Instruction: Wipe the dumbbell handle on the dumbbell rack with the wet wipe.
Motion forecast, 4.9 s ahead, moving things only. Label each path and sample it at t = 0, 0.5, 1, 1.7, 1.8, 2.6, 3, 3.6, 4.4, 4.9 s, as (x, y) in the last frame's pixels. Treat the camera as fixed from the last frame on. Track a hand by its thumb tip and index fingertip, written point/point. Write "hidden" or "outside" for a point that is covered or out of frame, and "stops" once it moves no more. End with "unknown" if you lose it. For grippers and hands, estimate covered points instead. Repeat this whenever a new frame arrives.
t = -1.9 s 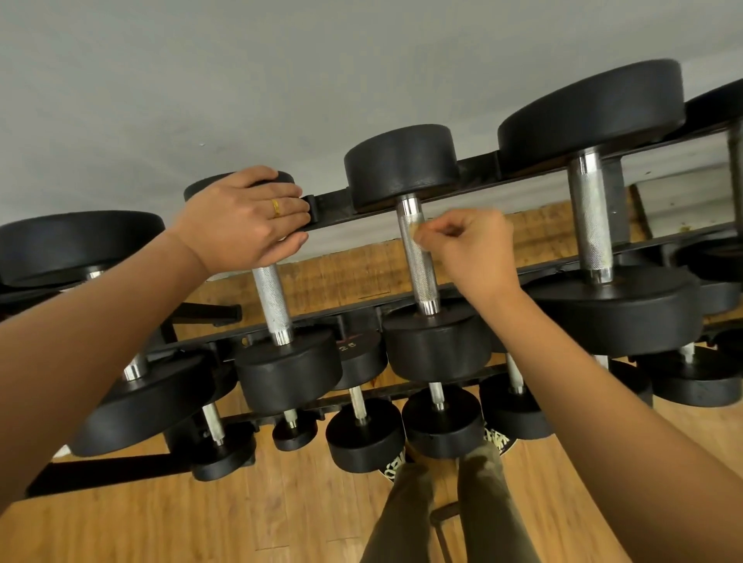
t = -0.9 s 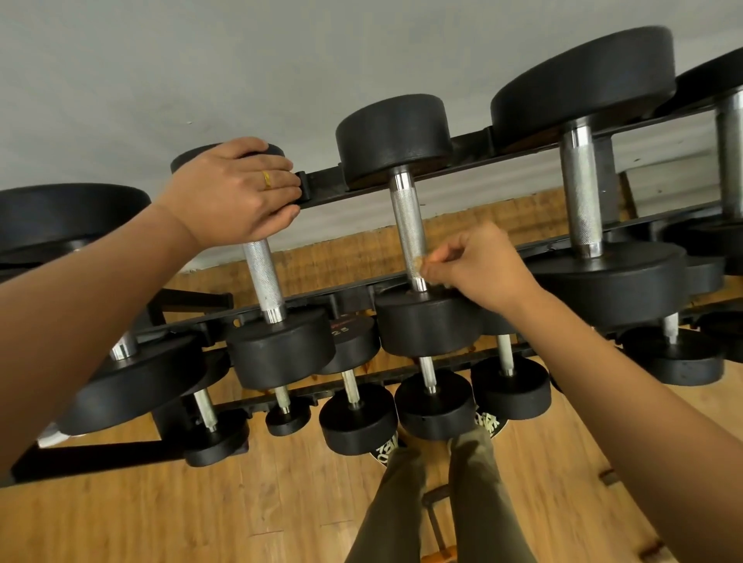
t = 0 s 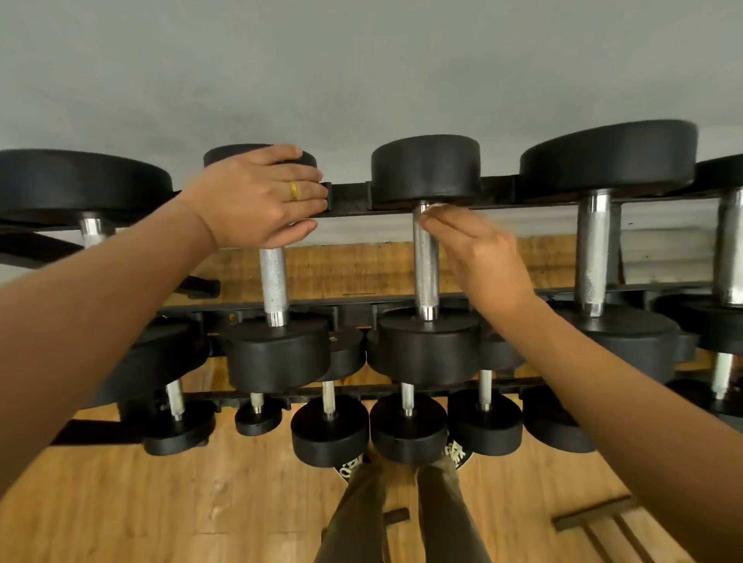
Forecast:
small stained wet wipe: (423, 210) (414, 213) (412, 250) (411, 295) (410, 276) (406, 243) (405, 275) (403, 266) (406, 292) (400, 265)
left hand: (316, 215)/(323, 192) (317, 210)/(321, 183) (317, 197)/(314, 168) (314, 196)/(313, 167) (315, 196)/(313, 168) (316, 194)/(314, 165) (315, 193)/(313, 165) (312, 192)/(310, 164) (310, 189)/(304, 157) (312, 189)/(307, 158)
right hand: (446, 244)/(428, 216) (477, 242)/(421, 224) (462, 256)/(422, 255) (474, 305)/(424, 306) (478, 278)/(422, 284) (479, 251)/(415, 246) (475, 288)/(411, 280) (459, 302)/(407, 285) (451, 318)/(405, 307) (440, 289)/(394, 265)

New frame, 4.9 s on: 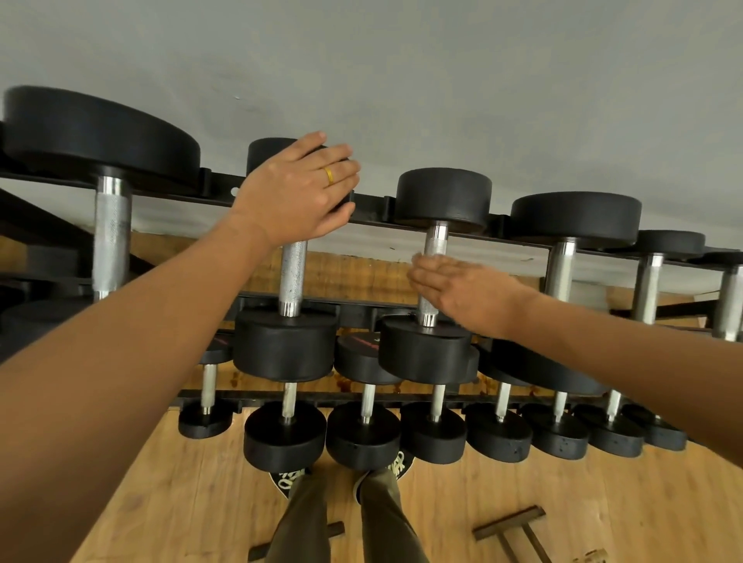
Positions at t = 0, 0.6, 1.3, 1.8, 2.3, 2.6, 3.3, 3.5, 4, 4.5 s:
small stained wet wipe: (411, 274) (410, 300) (420, 266) (512, 255) (586, 265) (572, 254) (569, 258) (567, 257) (566, 271) (574, 287)
left hand: (353, 193)/(350, 164) (352, 192)/(348, 166) (353, 193)/(348, 168) (396, 209)/(402, 187) (488, 232)/(484, 213) (487, 233)/(490, 212) (493, 238)/(485, 211) (493, 233)/(481, 211) (486, 235)/(485, 210) (489, 233)/(487, 209)
right hand: (444, 299)/(406, 274) (457, 325)/(407, 305) (475, 315)/(427, 278) (519, 268)/(518, 247) (598, 272)/(590, 255) (569, 263)/(576, 249) (568, 257)/(570, 249) (567, 257)/(562, 249) (562, 262)/(563, 256) (571, 279)/(574, 268)

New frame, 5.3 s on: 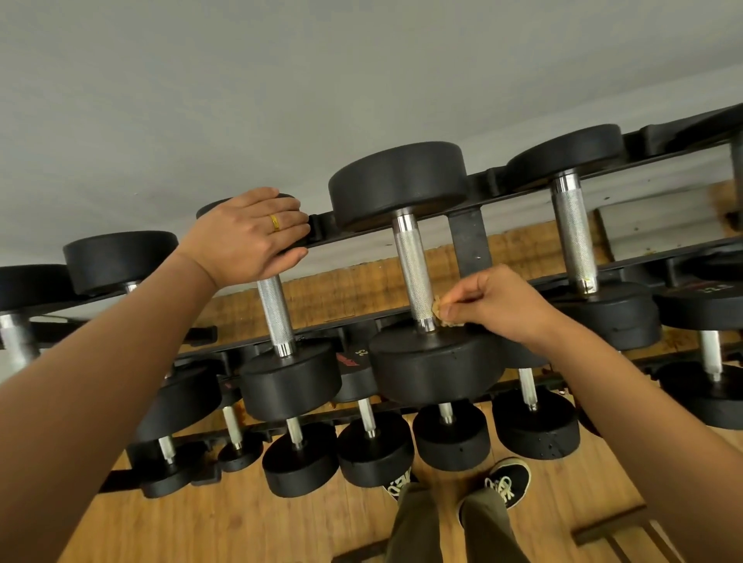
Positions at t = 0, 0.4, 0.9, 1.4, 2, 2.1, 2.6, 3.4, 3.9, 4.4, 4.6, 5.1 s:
small stained wet wipe: (442, 311) (439, 293) (425, 254) (433, 290) (439, 304) (435, 313) (417, 222) (426, 284) (428, 313) (409, 226) (406, 225) (415, 259)
right hand: (441, 316)/(437, 310) (438, 293)/(438, 289) (427, 253)/(424, 249) (434, 291)/(432, 288) (434, 302)/(433, 300) (438, 320)/(436, 315) (422, 224)/(420, 216) (426, 281)/(425, 283) (433, 317)/(432, 314) (410, 231)/(408, 216) (410, 231)/(408, 225) (420, 268)/(418, 260)

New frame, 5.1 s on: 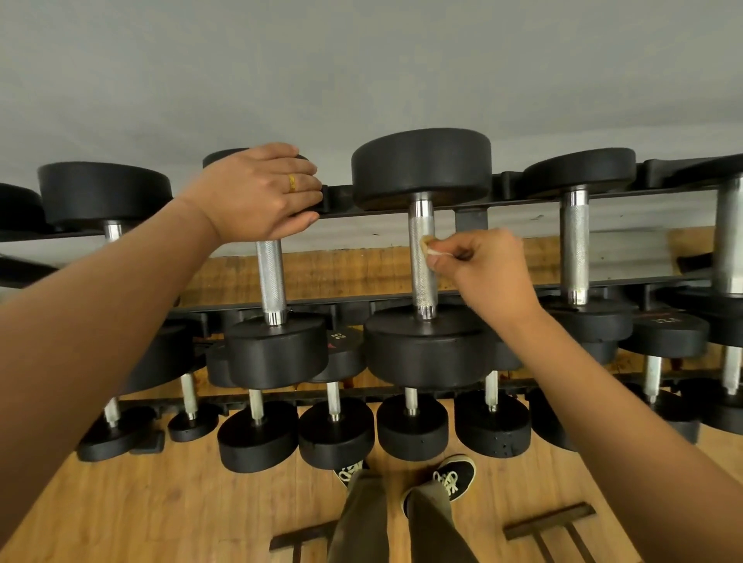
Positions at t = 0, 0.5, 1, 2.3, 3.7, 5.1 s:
small stained wet wipe: (428, 246) (431, 303) (408, 226) (408, 260) hidden hidden
left hand: (317, 208)/(315, 187) (318, 208)/(315, 187) (318, 206)/(314, 187) (317, 205)/(314, 186) (309, 193)/(297, 163) (313, 197)/(298, 167)
right hand: (432, 255)/(430, 248) (437, 311)/(432, 305) (451, 247)/(418, 229) (465, 276)/(417, 268) (453, 243)/(404, 233) (403, 312)/(393, 289)

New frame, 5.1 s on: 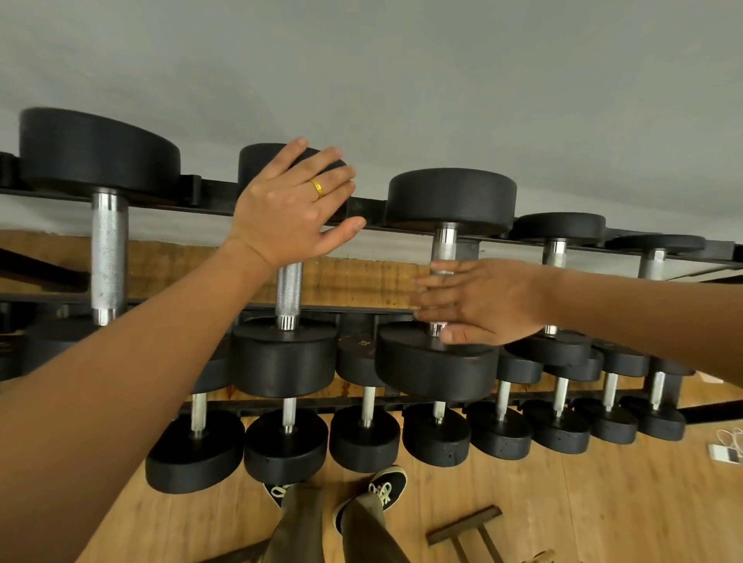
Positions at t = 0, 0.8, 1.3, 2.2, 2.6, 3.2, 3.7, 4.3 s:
small stained wet wipe: hidden hidden (484, 257) (571, 259) (563, 255) (560, 256) (564, 251) (562, 275)
left hand: (358, 208)/(344, 176) (357, 207)/(345, 175) (357, 210)/(346, 183) (509, 255)/(483, 238) (516, 254)/(487, 236) (516, 253)/(487, 234) (514, 250)/(512, 227) (520, 248)/(508, 226)
right hand: (436, 329)/(410, 305) (493, 284)/(428, 259) (506, 281)/(491, 249) (573, 260)/(576, 246) (566, 263)/(563, 249) (559, 259)/(561, 248) (562, 255)/(567, 247) (562, 279)/(561, 268)

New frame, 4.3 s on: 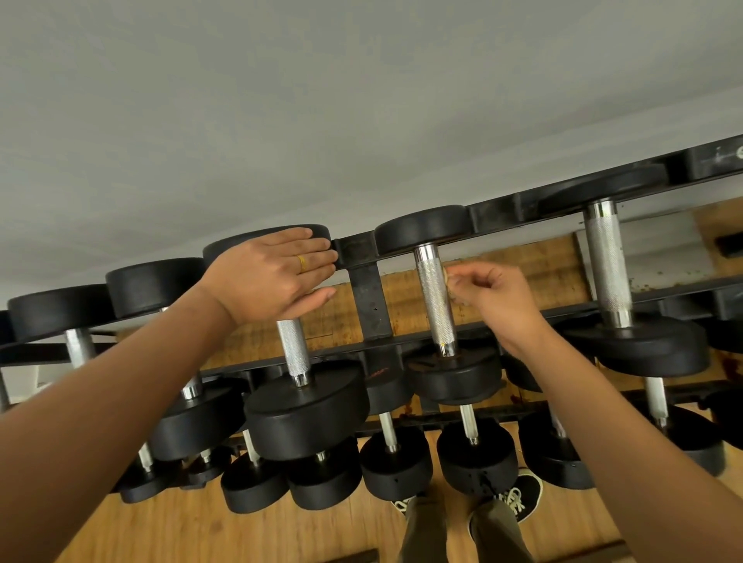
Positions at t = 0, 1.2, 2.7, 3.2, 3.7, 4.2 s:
small stained wet wipe: (448, 280) (458, 254) (458, 341) (435, 253) (441, 287) (451, 334)
right hand: (451, 284)/(442, 272) (464, 256)/(460, 246) (458, 345)/(453, 337) (438, 256)/(438, 248) (441, 287)/(439, 276) (448, 332)/(447, 325)

